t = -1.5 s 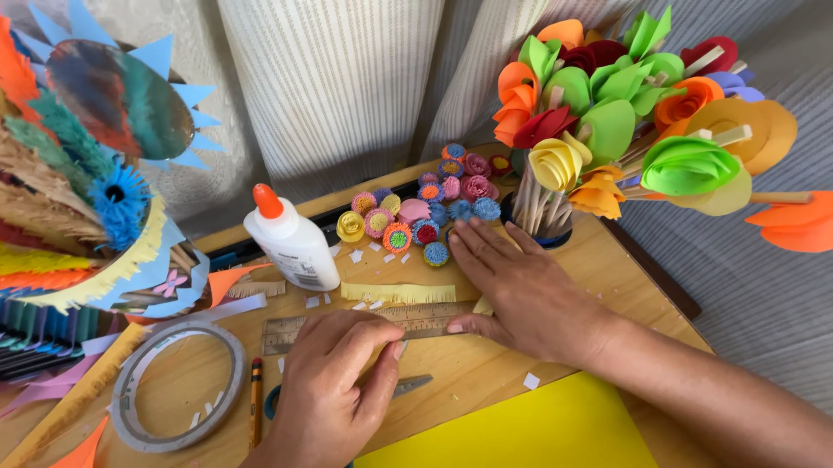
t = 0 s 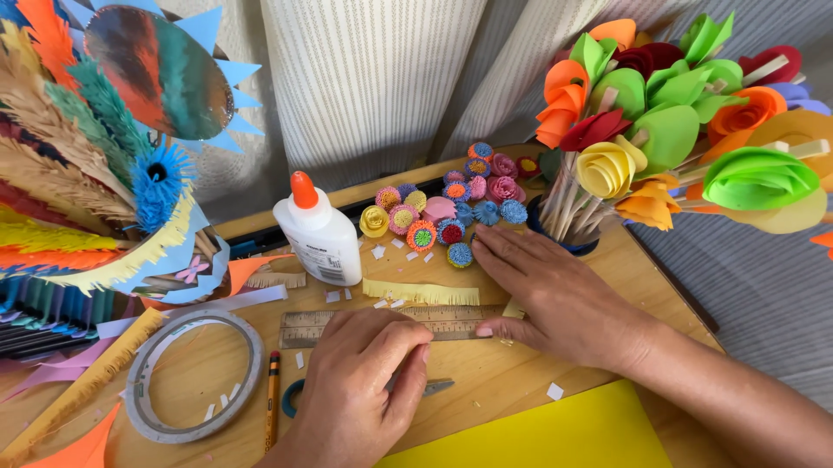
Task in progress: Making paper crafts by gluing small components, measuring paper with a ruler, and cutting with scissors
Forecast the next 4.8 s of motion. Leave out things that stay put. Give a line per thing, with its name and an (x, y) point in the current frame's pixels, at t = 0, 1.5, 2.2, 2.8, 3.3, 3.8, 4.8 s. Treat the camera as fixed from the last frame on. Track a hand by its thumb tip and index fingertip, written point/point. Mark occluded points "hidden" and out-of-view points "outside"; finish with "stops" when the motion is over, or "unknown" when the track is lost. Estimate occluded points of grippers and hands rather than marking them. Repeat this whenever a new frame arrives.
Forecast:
yellow paper sheet: (540, 438) (540, 438) (540, 438) (520, 432) (520, 434) (519, 436) (488, 426)
teal-handled scissors: (427, 389) (427, 389) (427, 389) (427, 389) (408, 387) (402, 393) (393, 385)
left hand: (418, 344)/(427, 342) (417, 354)/(426, 357) (414, 340)/(418, 335) (447, 405)/(424, 356) (405, 413)/(384, 361) (386, 406)/(377, 383) (396, 417)/(381, 364)
right hand: (476, 335)/(472, 244) (431, 223)/(413, 199) (496, 293)/(474, 275) outside unknown

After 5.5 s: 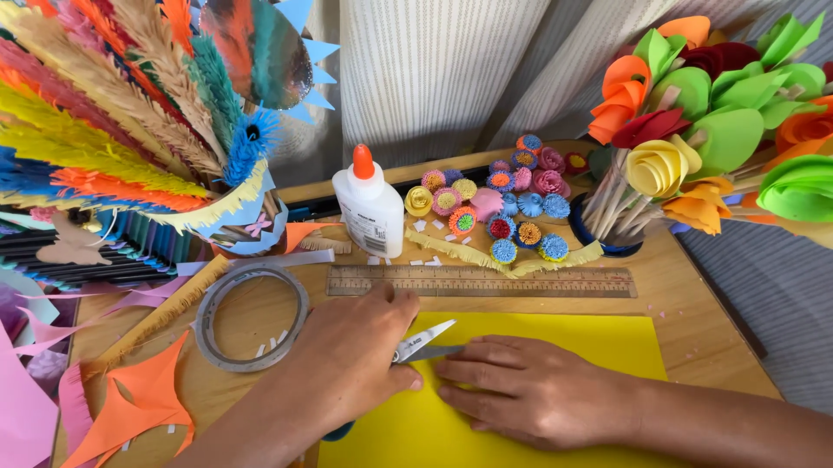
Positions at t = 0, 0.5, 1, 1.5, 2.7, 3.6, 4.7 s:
transparent ruler: (480, 282) (480, 282) (480, 282) (480, 282) (481, 278) (535, 309) (512, 327)
teal-handled scissors: (397, 355) (261, 276) (282, 284) (295, 279) (260, 312) stops
left hand: (418, 382)/(404, 322) (267, 300)/(247, 246) (297, 294)/(266, 267) (269, 289)/(269, 292) (382, 294)/(405, 274) (425, 334)/(420, 340) (406, 333)/(434, 309)
right hand: (470, 425)/(441, 391) (482, 460)/(427, 392) (487, 462)/(428, 411) (490, 457)/(429, 410) (491, 467)/(425, 411) outside/(431, 392) (482, 459)/(434, 412)

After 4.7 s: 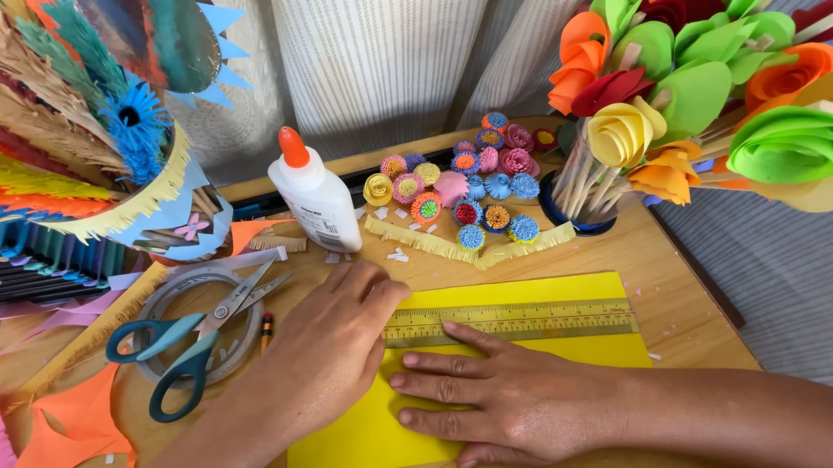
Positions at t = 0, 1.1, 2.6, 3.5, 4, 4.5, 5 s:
transparent ruler: (475, 322) (473, 313) (462, 316) (464, 318) (452, 320) stops
left hand: (370, 335)/(399, 307) (405, 337)/(402, 312) (422, 466)/(369, 356) outside/(370, 359) (358, 405)/(365, 355) (350, 389)/(360, 360) (351, 387)/(361, 358)
right hand: (453, 463)/(401, 418) (448, 416)/(418, 380) (452, 438)/(418, 369) (454, 442)/(417, 375) (444, 443)/(417, 374) (438, 420)/(417, 370) (442, 417)/(421, 367)

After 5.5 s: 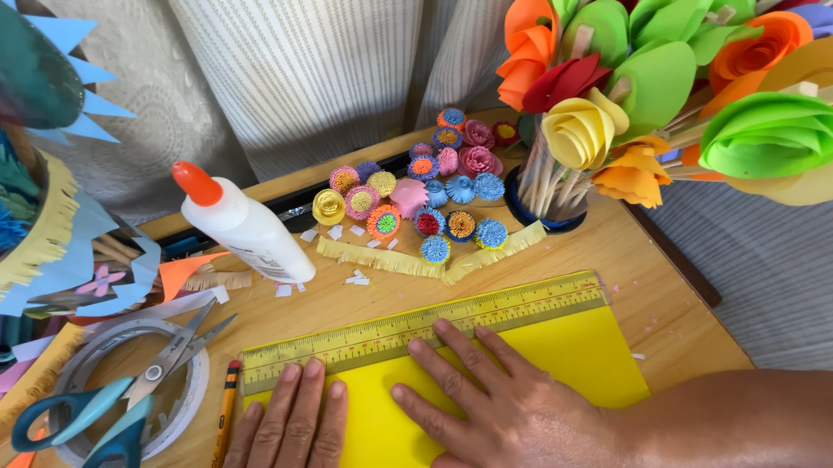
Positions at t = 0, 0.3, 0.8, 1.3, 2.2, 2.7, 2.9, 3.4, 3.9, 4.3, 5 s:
left hand: (332, 417)/(338, 383) (330, 426)/(340, 383) (334, 439)/(335, 378) outside/(331, 377) outside/(335, 378) (331, 421)/(340, 380) (329, 420)/(339, 380) (328, 418)/(338, 380) (329, 420)/(338, 380) (329, 431)/(342, 374) outside/(338, 387)
right hand: (425, 465)/(398, 393) (427, 465)/(397, 392) (435, 462)/(394, 391) (434, 463)/(393, 391) (435, 463)/(395, 393) (428, 467)/(400, 392) (426, 463)/(400, 392) (427, 465)/(399, 390) (426, 467)/(400, 392) (429, 466)/(396, 392) (462, 327)/(419, 334)

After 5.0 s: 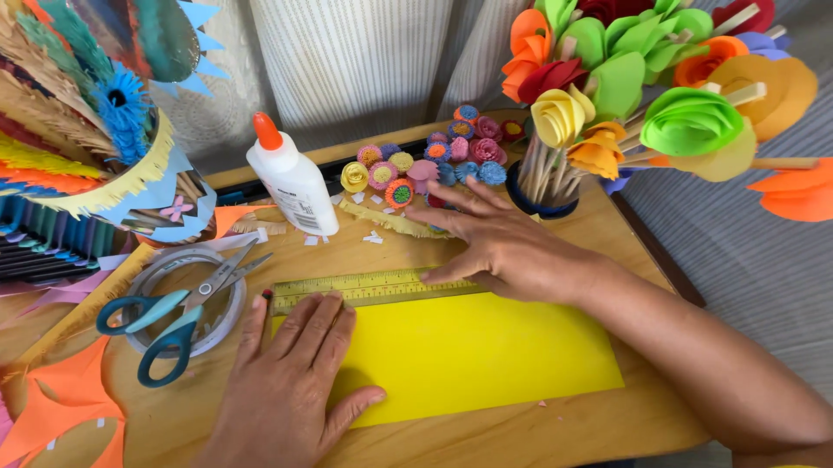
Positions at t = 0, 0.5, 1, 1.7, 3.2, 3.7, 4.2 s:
orange pencil: (267, 302) (251, 365) (249, 356) (555, 267) (542, 264) (495, 261) (423, 261)
left hand: (382, 392)/(350, 314) (262, 402)/(190, 440) (328, 393)/(276, 416) (580, 272)/(587, 273) (566, 268)/(569, 275) (520, 267)/(527, 275) (456, 271)/(465, 281)
right hand: (458, 281)/(421, 280) (458, 274)/(429, 279) (459, 277)/(430, 279) (465, 248)/(406, 212) (471, 249)/(421, 247) (472, 278)/(433, 269) (457, 274)/(448, 285)

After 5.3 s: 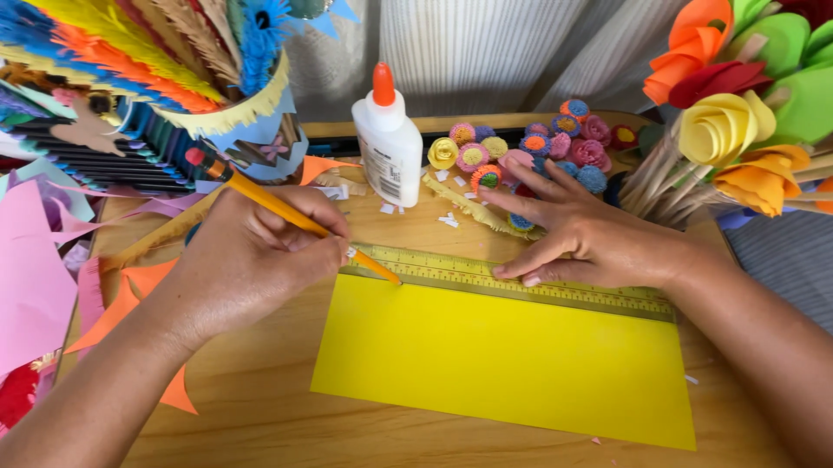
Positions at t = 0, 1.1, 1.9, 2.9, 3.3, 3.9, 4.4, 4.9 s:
yellow paper sheet: (508, 344) (508, 344) (508, 344) (501, 297) (530, 290) (547, 353) (561, 334) (563, 320)
transparent ruler: (508, 281) (506, 281) (486, 311) (316, 338) stops
orange pencil: (294, 218) (226, 199) (287, 394) stops
left hand: (343, 246)/(346, 250) (266, 241)/(277, 237) (366, 311)/(348, 295) (398, 238)/(372, 230) (346, 221)/(307, 230) (246, 269)/(237, 236) (237, 287)/(237, 241) (224, 286)/(238, 246)
right hand: (530, 281)/(497, 276) (530, 280)/(494, 279) (524, 332)/(488, 312) (576, 289)/(585, 276) (730, 338)/(716, 276) (677, 400)/(678, 330) (701, 388)/(693, 338) (707, 385)/(700, 330)

